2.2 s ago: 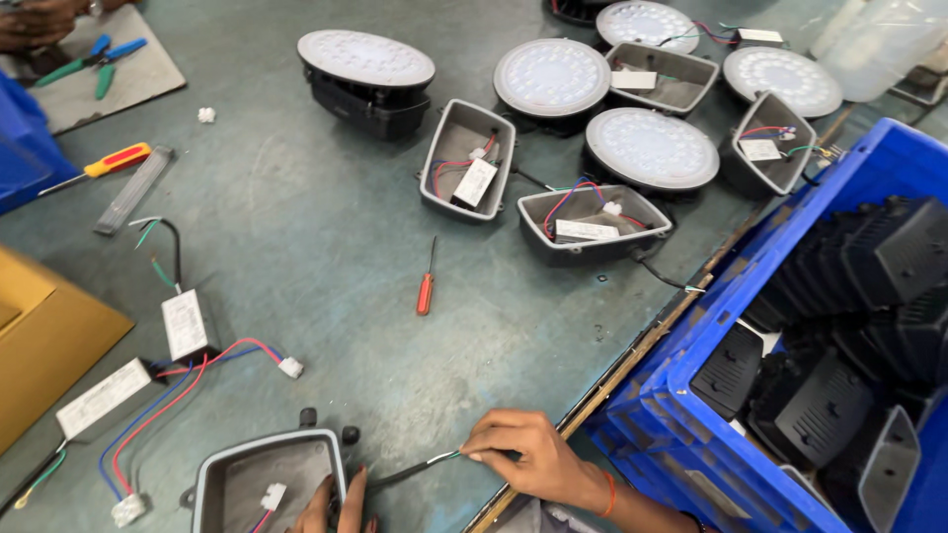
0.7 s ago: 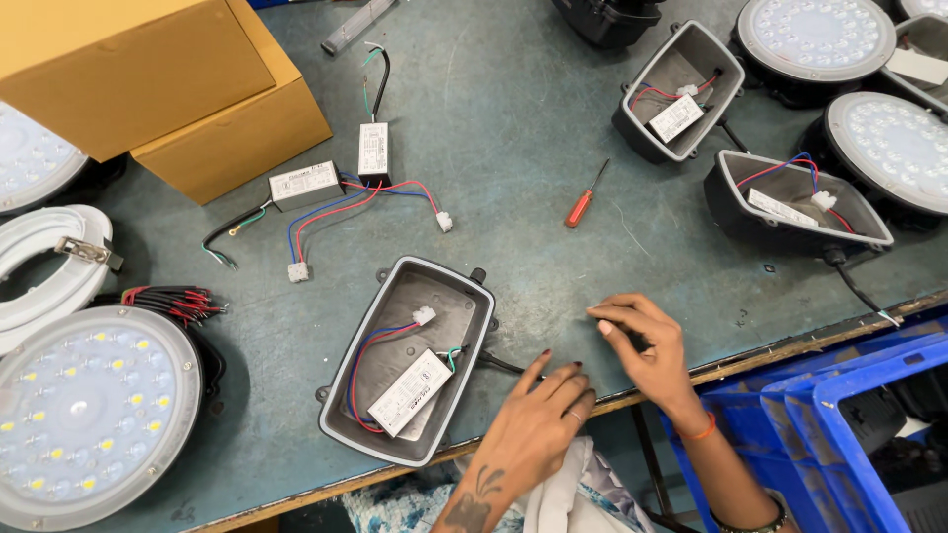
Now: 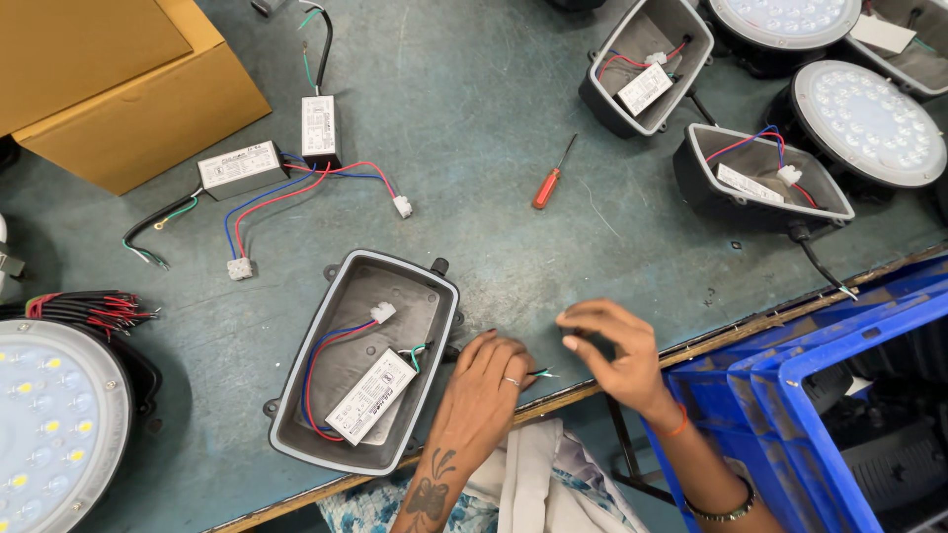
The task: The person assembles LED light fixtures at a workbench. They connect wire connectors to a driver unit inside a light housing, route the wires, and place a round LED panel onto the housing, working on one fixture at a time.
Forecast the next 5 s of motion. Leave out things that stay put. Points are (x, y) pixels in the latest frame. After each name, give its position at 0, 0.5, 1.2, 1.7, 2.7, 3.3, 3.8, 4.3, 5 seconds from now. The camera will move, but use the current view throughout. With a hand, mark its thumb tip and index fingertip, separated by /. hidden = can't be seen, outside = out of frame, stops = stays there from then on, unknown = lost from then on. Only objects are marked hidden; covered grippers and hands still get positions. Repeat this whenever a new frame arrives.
small black cable gland nut: hidden hidden hidden hidden (533, 370) (505, 372) hidden hidden (451, 345)
left hand: (530, 378)/(526, 365) (516, 387)/(517, 377) (507, 401)/(510, 384) (511, 404)/(509, 390) (501, 398)/(505, 381) (442, 428)/(408, 372) (421, 400)/(388, 352) (419, 396)/(387, 342) (409, 398)/(375, 361)
right hand: (571, 339)/(565, 321) (546, 378)/(538, 356) (545, 390)/(529, 370) (536, 402)/(521, 386) (528, 395)/(521, 374) (499, 397)/(500, 377) (463, 376)/(456, 356) (462, 395)/(456, 364) (439, 374)/(437, 355)

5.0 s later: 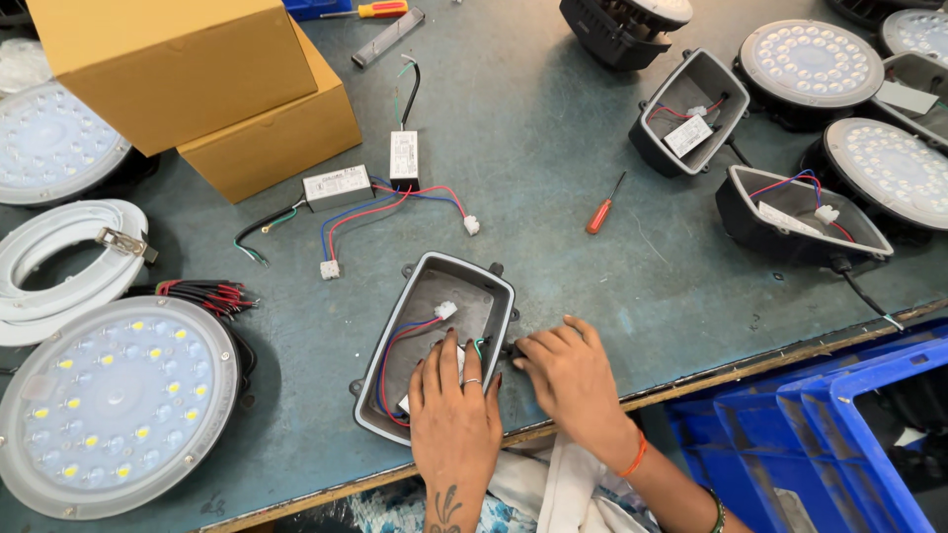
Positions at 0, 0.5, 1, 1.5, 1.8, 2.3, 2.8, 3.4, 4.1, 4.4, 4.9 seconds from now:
grey rectangular light housing with driver: (436, 348) (434, 347) (436, 344) (439, 341) (443, 339) (447, 337) (445, 338) (440, 341) (440, 341) (442, 342) (448, 332)
left hand: (494, 380)/(466, 343) (494, 380)/(466, 342) (492, 381)/(469, 339) (496, 376)/(475, 334) (499, 374)/(480, 333) (501, 376)/(483, 332) (499, 379)/(482, 333) (495, 382)/(476, 335) (494, 381)/(475, 337) (496, 380)/(478, 337) (490, 385)/(482, 337)
right hand: (522, 359)/(521, 342) (512, 361)/(522, 341) (511, 360)/(522, 334) (519, 343)/(519, 331) (516, 348)/(525, 327) (523, 349)/(523, 322) (523, 339)/(521, 328) (515, 346)/(516, 330) (515, 342)/(512, 331) (513, 352)/(518, 332) (520, 355)/(529, 339)

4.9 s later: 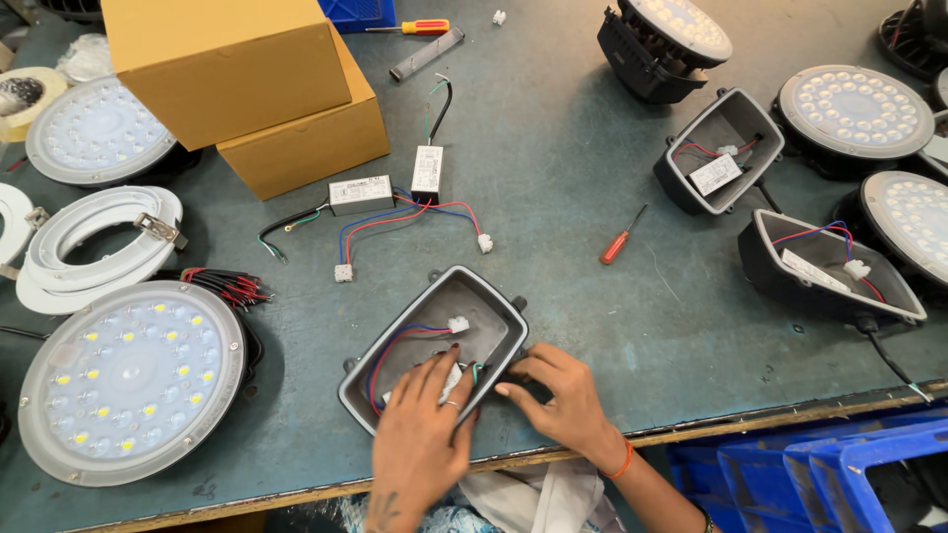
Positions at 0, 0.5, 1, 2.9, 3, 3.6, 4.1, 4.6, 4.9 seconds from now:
grey rectangular light housing with driver: (434, 355) (393, 327) (384, 321) (410, 304) stops
round LED panel with yellow chips: (133, 382) (133, 382) (133, 382) (133, 382) (133, 382) (133, 382) (133, 382) (161, 353) (169, 348)
left hand: (468, 415)/(465, 365) (397, 383)/(382, 324) (359, 382)/(325, 324) (300, 384)/(306, 353) (305, 386)/(311, 355) (311, 372)/(309, 340) (284, 367)/(276, 343) (116, 410)/(29, 423) (103, 410)/(40, 423)
right hand: (502, 388)/(513, 372) (547, 368)/(556, 370) (641, 312)/(647, 305) unknown

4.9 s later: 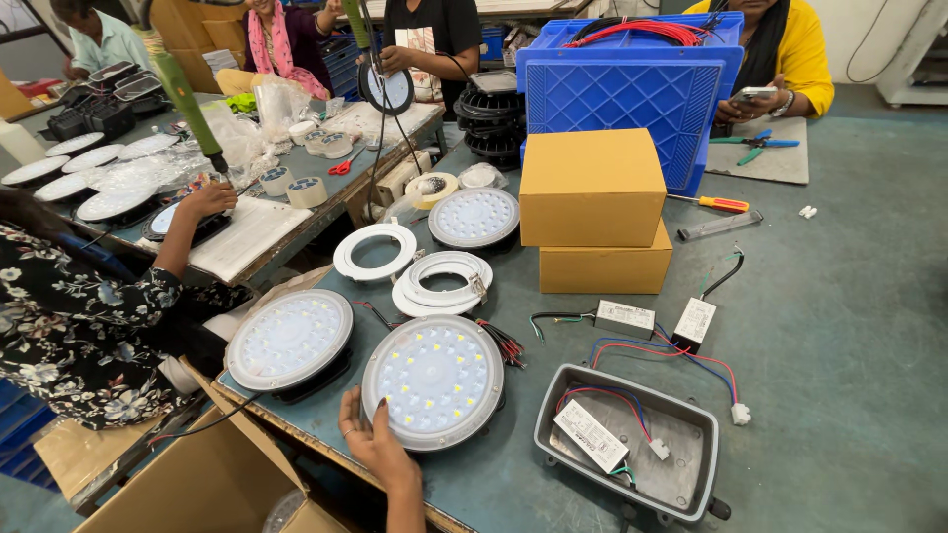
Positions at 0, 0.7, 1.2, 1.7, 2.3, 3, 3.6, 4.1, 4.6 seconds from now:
grey rectangular light housing with driver: (628, 444) (628, 444) (628, 444) (628, 444) (628, 444) (628, 444) (618, 454) (578, 465) (577, 460)
round LED panel with yellow chips: (432, 381) (451, 391) (481, 384) (557, 347) (919, 415) (911, 495) (901, 491) stops
left hand: (386, 403)/(353, 390) (404, 385)/(404, 385) (448, 381)/(426, 370) (546, 330)/(530, 306) (849, 384)/(815, 353) outside/(844, 512) outside/(664, 509) outside/(638, 519) outside/(641, 511)
right hand: (833, 493)/(838, 462) (859, 513)/(865, 500) (867, 517)/(859, 506) (875, 524)/(865, 507) outside outside (793, 509)/(795, 502) outside outside/(694, 505)

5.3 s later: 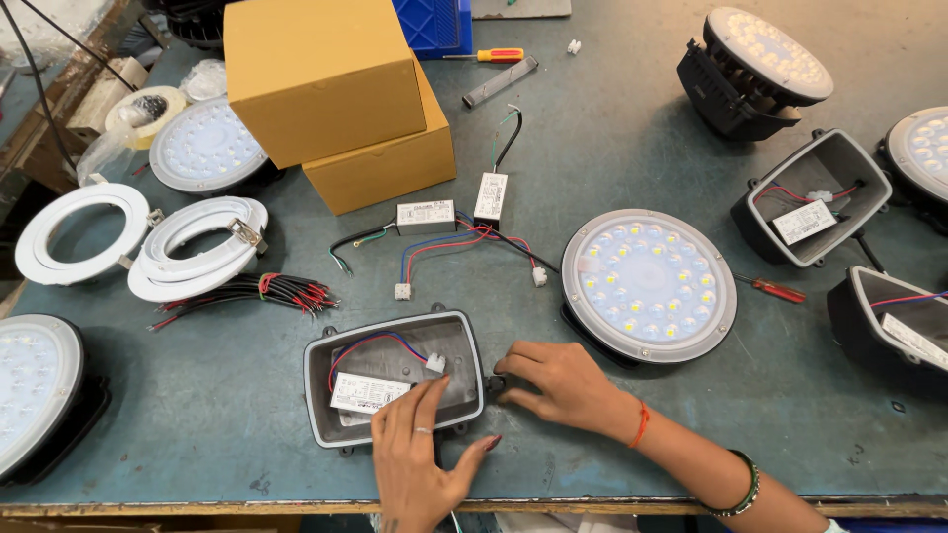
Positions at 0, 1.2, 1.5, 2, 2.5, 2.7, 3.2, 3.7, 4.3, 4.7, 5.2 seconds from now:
grey rectangular light housing with driver: (394, 379) (378, 392) (352, 386) (345, 380) (374, 371) (367, 366) (376, 365) (374, 365) (422, 370) stops
round LED panel with yellow chips: (649, 284) (649, 284) (652, 289) (693, 319) (693, 324) (697, 323) stops
left hand: (490, 433)/(447, 381) (485, 392)/(486, 363) (455, 399)/(459, 375) (451, 412)/(453, 394) (475, 398)/(474, 376) (469, 395)/(465, 373) (479, 386)/(471, 378) (474, 397)/(468, 372) (522, 384)/(514, 362) stops
right hand: (502, 401)/(502, 374) (490, 329)/(476, 304) (507, 320)/(492, 307) (541, 383)/(530, 375) (527, 385)/(515, 382) (530, 378)/(517, 380) (535, 384)/(518, 375) (520, 385)/(518, 379) (540, 373)/(534, 367) (543, 373)/(538, 368) (543, 377)/(538, 376)

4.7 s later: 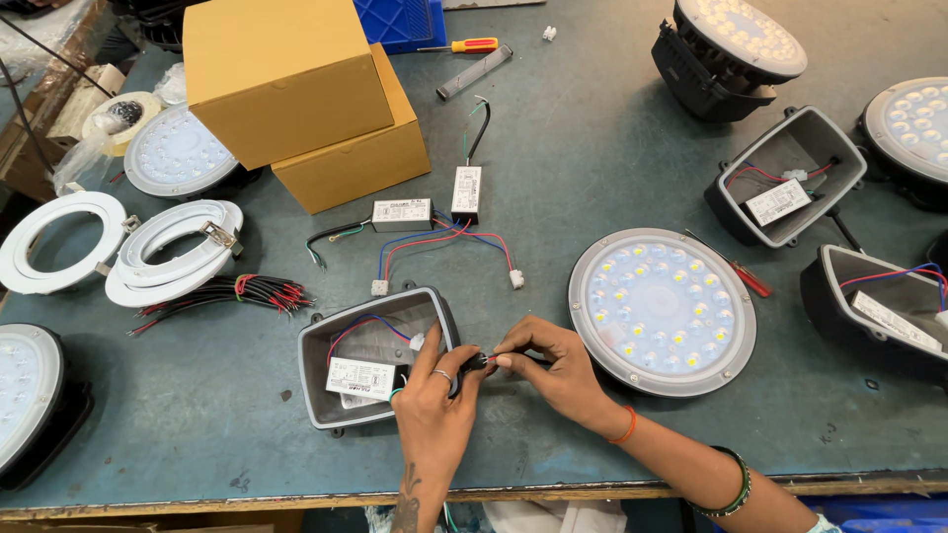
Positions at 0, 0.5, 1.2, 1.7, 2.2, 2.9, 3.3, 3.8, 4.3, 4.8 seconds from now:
grey rectangular light housing with driver: (379, 358) (379, 360) (379, 363) (383, 363) (374, 365) (377, 368) (375, 366) (369, 370) (358, 376) (352, 363)
round LED panel with yellow chips: (662, 311) (665, 311) (665, 311) (664, 312) (656, 313) (652, 313) (649, 312) (648, 315) (632, 322) (615, 310)
left hand: (480, 366)/(469, 347) (480, 372)/(469, 353) (478, 381)/(467, 359) (484, 379)/(477, 355) (480, 380)/(472, 358) (483, 382)/(477, 358) (482, 376)/(477, 354) (476, 375)/(471, 355) (470, 386)/(445, 341) (467, 364)/(440, 322)
right hand: (502, 362)/(498, 356) (500, 365)/(497, 364) (501, 370)/(499, 369) (501, 377)/(500, 370) (498, 375)/(489, 333) (503, 379)/(504, 366) (506, 371)/(496, 360) (516, 384)/(512, 363) (526, 389)/(503, 363) (509, 383)/(491, 358)

